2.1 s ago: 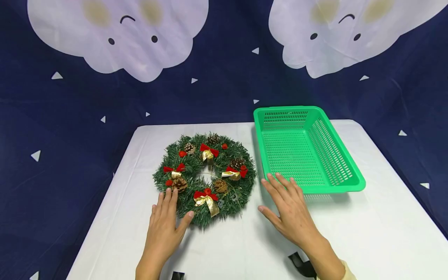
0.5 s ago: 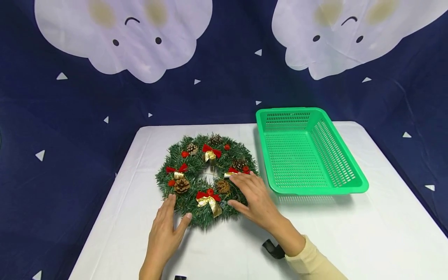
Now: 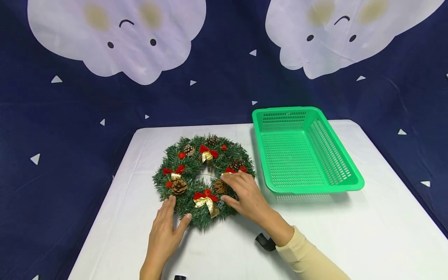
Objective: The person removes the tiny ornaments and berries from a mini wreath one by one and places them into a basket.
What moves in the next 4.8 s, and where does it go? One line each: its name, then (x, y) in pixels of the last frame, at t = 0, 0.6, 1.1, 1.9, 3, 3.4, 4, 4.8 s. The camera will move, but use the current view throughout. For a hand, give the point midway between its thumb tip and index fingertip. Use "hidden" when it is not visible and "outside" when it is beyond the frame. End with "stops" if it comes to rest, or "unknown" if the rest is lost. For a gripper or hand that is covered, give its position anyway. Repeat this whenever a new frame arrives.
golden brown pine cone: (220, 187) (219, 187) (220, 187) (219, 189) (219, 188) (223, 185) (232, 182) (245, 179)
right hand: (221, 188) (217, 185) (217, 187) (215, 189) (215, 188) (218, 186) (229, 181) (242, 178)

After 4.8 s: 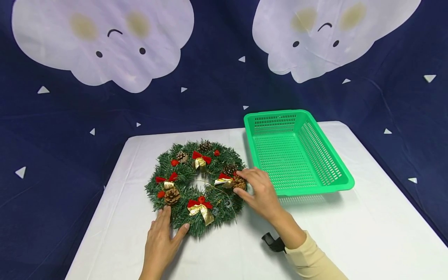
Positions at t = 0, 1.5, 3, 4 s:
golden brown pine cone: (239, 183) (270, 162) (285, 156) (292, 157)
right hand: (235, 183) (268, 161) (283, 154) (289, 155)

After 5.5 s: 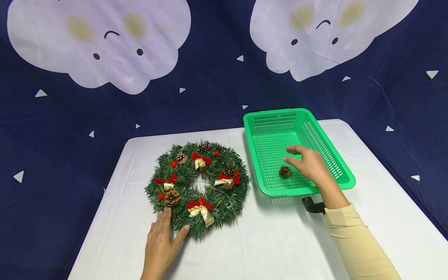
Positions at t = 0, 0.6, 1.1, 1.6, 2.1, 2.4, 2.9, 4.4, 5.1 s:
right hand: (286, 153) (267, 151) (255, 152) (246, 154) (238, 156) (232, 157) (229, 162) (228, 166) (227, 168)

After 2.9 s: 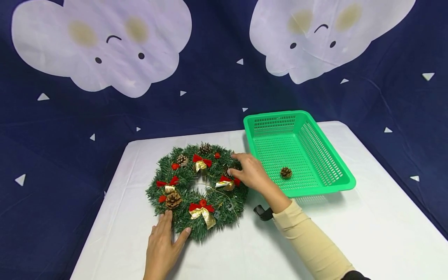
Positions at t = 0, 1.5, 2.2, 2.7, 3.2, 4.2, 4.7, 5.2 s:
dark white-tipped pine cone: (230, 171) (232, 170) (232, 172) (232, 172) (230, 171) (234, 163) (248, 160) (256, 156)
right hand: (230, 163) (229, 168) (227, 170) (228, 171) (225, 169) (232, 163) (246, 159) (254, 155)

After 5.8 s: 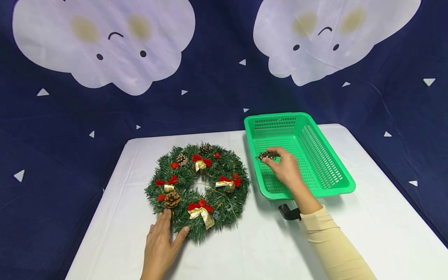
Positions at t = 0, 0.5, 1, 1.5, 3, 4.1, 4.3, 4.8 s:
dark white-tipped pine cone: (267, 157) (274, 161) (279, 163) (283, 163) hidden (274, 175) stops
right hand: (266, 154) (274, 158) (278, 161) (282, 160) (251, 157) (222, 154) (217, 152) (213, 147)

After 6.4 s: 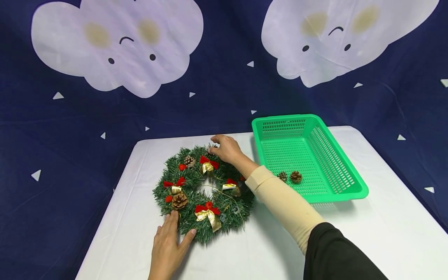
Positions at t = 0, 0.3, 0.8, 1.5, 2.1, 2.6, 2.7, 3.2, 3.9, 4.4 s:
dark white-tipped pine cone: (211, 150) (212, 149) (214, 148) (213, 151) (213, 150) (213, 147) (212, 147) (213, 145) (227, 149) (240, 153)
right hand: (210, 144) (210, 145) (210, 148) (212, 151) (212, 151) (212, 147) (211, 146) (213, 144) (227, 148) (241, 151)

